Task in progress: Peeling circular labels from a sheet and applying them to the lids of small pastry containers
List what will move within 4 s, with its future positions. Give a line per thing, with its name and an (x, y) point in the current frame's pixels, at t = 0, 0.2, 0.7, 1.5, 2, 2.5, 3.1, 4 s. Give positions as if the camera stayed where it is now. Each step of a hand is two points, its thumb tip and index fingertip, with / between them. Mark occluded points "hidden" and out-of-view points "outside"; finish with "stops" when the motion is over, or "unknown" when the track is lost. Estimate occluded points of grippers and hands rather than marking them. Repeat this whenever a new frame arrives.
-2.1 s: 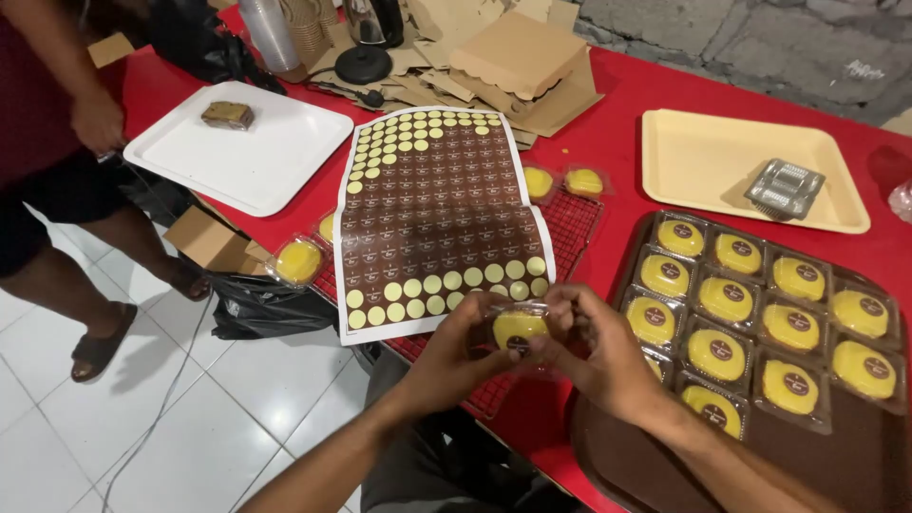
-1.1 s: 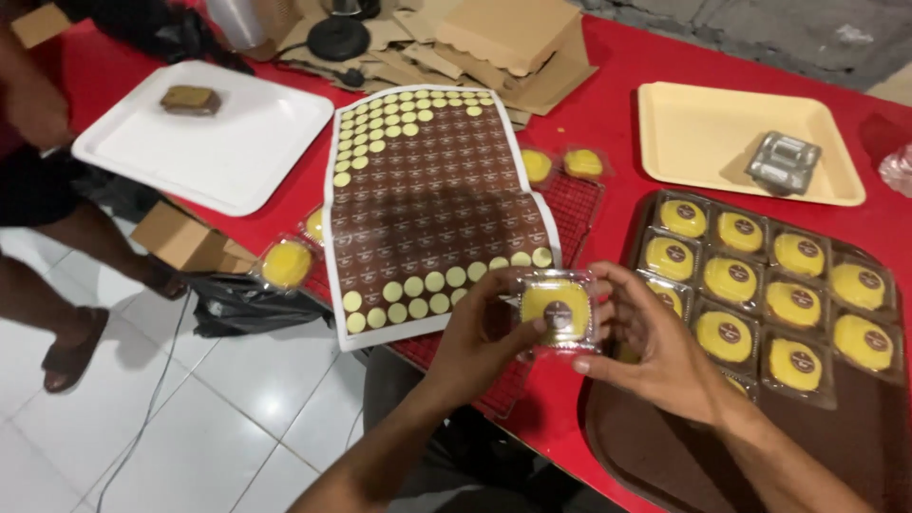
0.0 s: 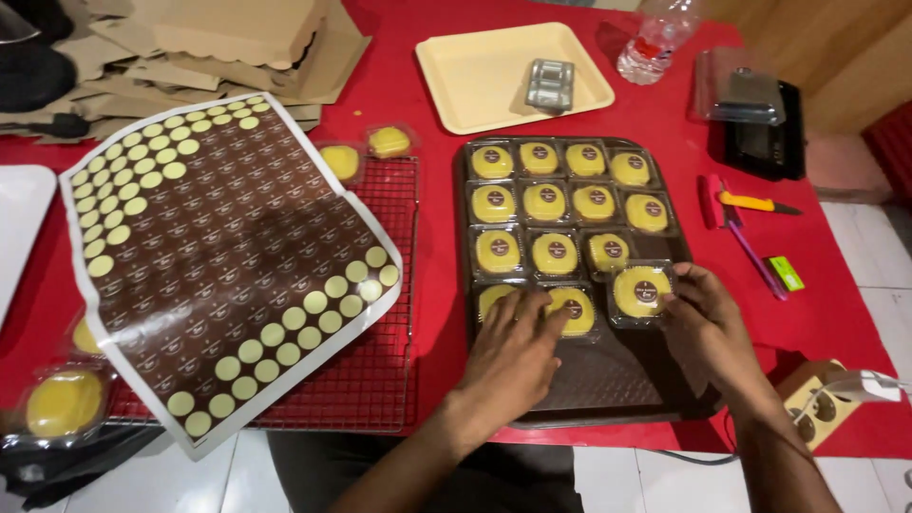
yellow pastry in clear container: (641, 292) (642, 302) (628, 307) (618, 308) stops
sheet of round brown labels: (225, 264) (225, 264) (225, 264) (225, 264) (225, 264) (225, 264) (214, 256) (172, 224)
left hand: (555, 361)/(570, 304) (552, 360)/(586, 321) (551, 351)/(582, 321) (524, 367)/(519, 321) (554, 367)/(572, 321) (436, 393)/(423, 356) (305, 424)/(292, 393) (142, 322)/(156, 293)
right hand: (668, 294)/(671, 273) (665, 303)/(671, 274) (647, 307)/(647, 281) (636, 300)/(633, 279) (626, 342)/(613, 286) (500, 354)/(476, 309) (357, 257)/(359, 224) (342, 164)/(329, 177)

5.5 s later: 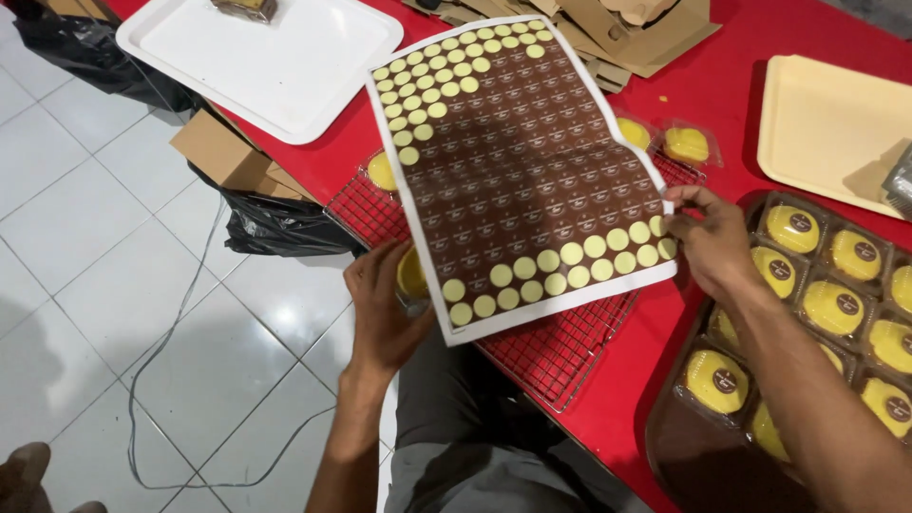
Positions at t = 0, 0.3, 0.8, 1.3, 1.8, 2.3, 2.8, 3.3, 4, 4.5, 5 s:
yellow pastry in clear container: (412, 274) (446, 288) (487, 294) stops
sheet of round brown labels: (520, 178) (551, 170) (567, 173) (578, 177) (578, 177) (580, 165) stops
left hand: (450, 300)/(409, 243) (480, 329)/(441, 258) (497, 328)/(483, 263) (513, 304)/(494, 267) (573, 376)/(556, 327) (615, 298)/(609, 275) (610, 293)/(606, 261) (612, 298)/(604, 261) (610, 300)/(604, 264) (617, 294)/(604, 263) (614, 294)/(603, 261)
right hand: (666, 221)/(664, 204) (712, 213)/(699, 184) (686, 221)/(690, 189) (635, 265)/(626, 245) (589, 290)/(584, 285) (603, 302)/(598, 276) (620, 292)/(616, 262) (616, 299)/(606, 274) (612, 298)/(612, 277) (628, 287)/(624, 268) (627, 293)/(625, 280)

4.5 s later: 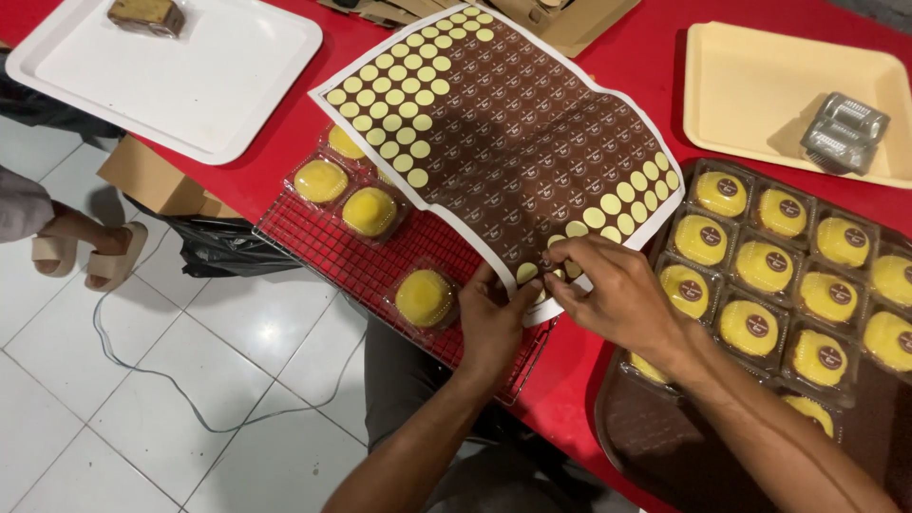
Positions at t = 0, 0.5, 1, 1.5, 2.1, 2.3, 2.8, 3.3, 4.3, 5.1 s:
yellow pastry in clear container: (423, 298) (423, 298) (423, 298) (423, 298) (423, 298) (434, 304) (433, 304) (442, 285) (515, 273) (529, 268)
round brown label: (549, 262) (539, 255) (556, 246) (533, 283) (534, 299) (530, 304) (527, 297) (513, 318) (545, 287) (560, 292)
left hand: (545, 286)/(531, 256) (544, 287)/(529, 254) (515, 288)/(470, 236) (532, 288)/(527, 281) (527, 301)/(526, 293) (474, 295)/(466, 280) (440, 330)/(400, 298) (438, 298)/(428, 253) (529, 318)/(491, 233) (553, 319)/(513, 229)
right hand: (558, 277)/(550, 260) (558, 284)/(553, 272) (563, 253)/(556, 242) (558, 291)/(549, 301) (547, 306)/(542, 292) (542, 307)/(539, 292) (542, 301)/(540, 282) (526, 319)/(537, 299) (560, 297)/(583, 291) (566, 294)/(556, 278)

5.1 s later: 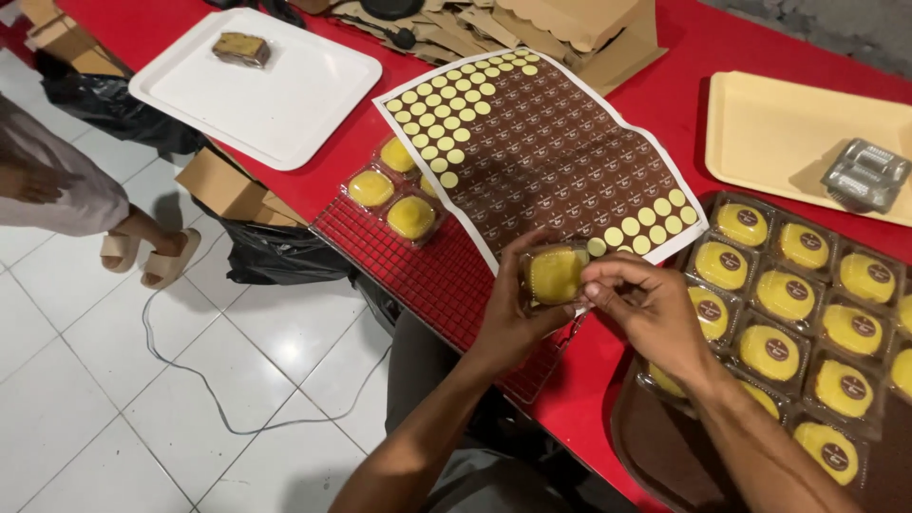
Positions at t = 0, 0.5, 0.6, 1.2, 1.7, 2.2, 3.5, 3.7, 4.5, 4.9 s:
yellow pastry in clear container: (554, 275) (554, 297) (551, 299) (549, 334) (552, 304) (550, 288) (552, 299) (552, 301) (554, 292) (565, 300)
round brown label: (583, 289) (573, 308) (576, 313) (570, 345) (564, 313) (559, 300) (556, 310) (556, 312) (558, 304) (566, 314)
left hand: (575, 310)/(543, 230) (584, 336)/(544, 245) (581, 338)/(541, 250) (578, 378)/(535, 281) (585, 344)/(545, 256) (578, 322)/(542, 244) (576, 325)/(546, 258) (570, 319)/(545, 259) (571, 314)/(552, 258) (578, 327)/(563, 266)
right hand: (588, 291)/(580, 276) (580, 313)/(579, 286) (583, 318)/(585, 293) (584, 350)/(591, 324) (580, 317)/(594, 311) (575, 304)/(588, 304) (572, 312)/(593, 317) (572, 315)/(594, 319) (575, 310)/(593, 309) (575, 315)/(598, 317)

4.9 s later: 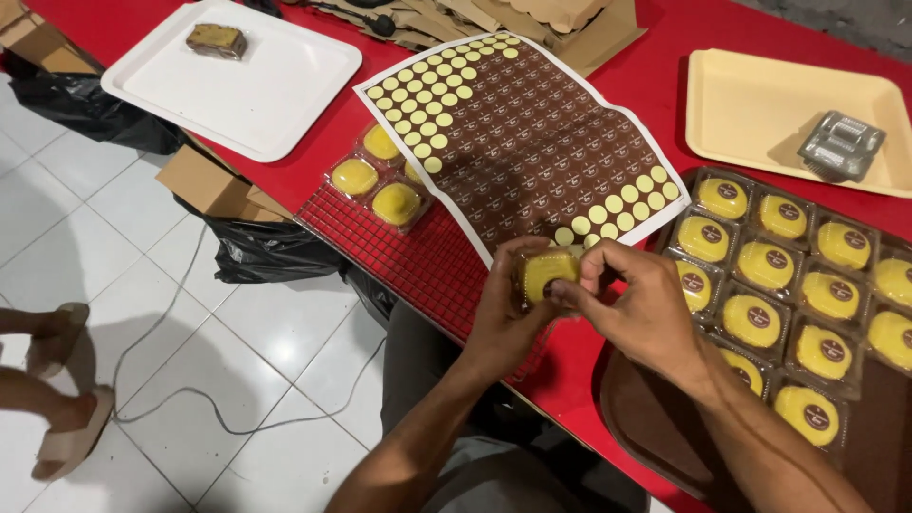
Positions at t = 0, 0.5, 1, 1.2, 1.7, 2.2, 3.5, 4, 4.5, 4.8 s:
yellow pastry in clear container: (550, 276) (555, 286) (549, 290) (545, 291) (558, 298) (561, 298) (622, 319) (704, 402) (758, 394) (839, 396)
round brown label: (551, 289) (559, 296) (552, 302) (554, 304) (559, 312) (564, 311) (623, 326) (708, 413) (766, 404) (856, 403)
left hand: (563, 302)/(547, 242) (554, 293)/(552, 248) (556, 297)/(548, 250) (547, 290)/(546, 251) (570, 312)/(559, 257) (575, 308)/(565, 264) (608, 364)/(624, 274) (676, 446)/(711, 343) (701, 426)/(729, 344) (674, 412)/(713, 373)
right hand: (560, 291)/(583, 291) (565, 318)/(592, 311) (557, 304)/(587, 299) (567, 317)/(590, 309) (574, 313)/(594, 303) (579, 313)/(595, 305) (649, 400)/(696, 336) (687, 459)/(727, 386) (741, 451)/(790, 382) (841, 454)/(880, 380)

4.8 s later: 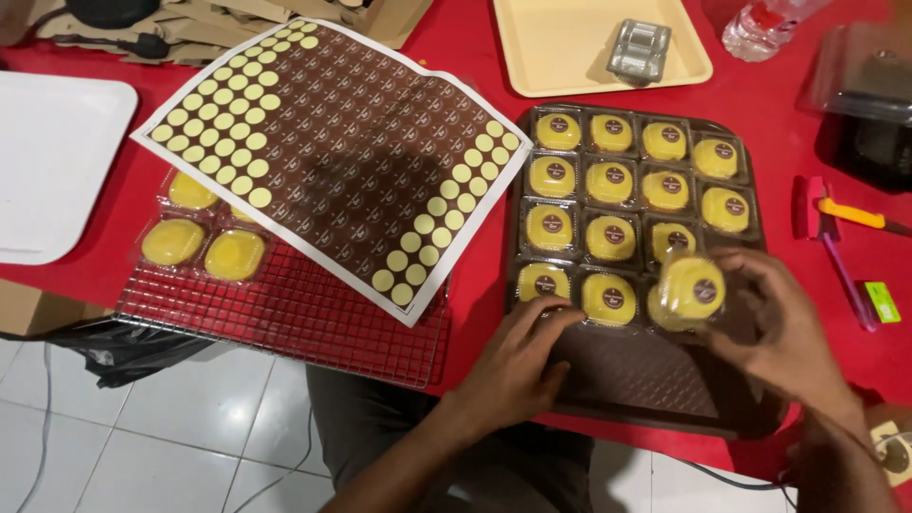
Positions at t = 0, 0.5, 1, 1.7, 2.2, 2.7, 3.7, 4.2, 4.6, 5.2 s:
yellow pastry in clear container: (690, 291) (743, 266) (729, 261) stops
sheet of round brown labels: (339, 160) (339, 160) (339, 160) (339, 160) (339, 160) (332, 156) (310, 133) (290, 104) (309, 157) (258, 313)
round brown label: (704, 291) (752, 265) (740, 259) stops
left hand: (561, 364)/(581, 317) (566, 363)/(578, 325) (568, 362)/(575, 325) (554, 360)/(559, 324) (372, 307)/(339, 280) (361, 286)/(324, 259) (237, 300)/(154, 285) (256, 294)/(210, 265) (228, 290)/(247, 251) (158, 367)/(161, 339)
right hand: (707, 338)/(716, 263) (755, 300)/(760, 239) (745, 304)/(743, 242) (633, 299)/(626, 246) (488, 291)/(461, 262) (387, 319)/(360, 294) (387, 222)/(397, 220) (396, 154)/(407, 149) (376, 266)/(339, 253) (317, 511)/(333, 488)

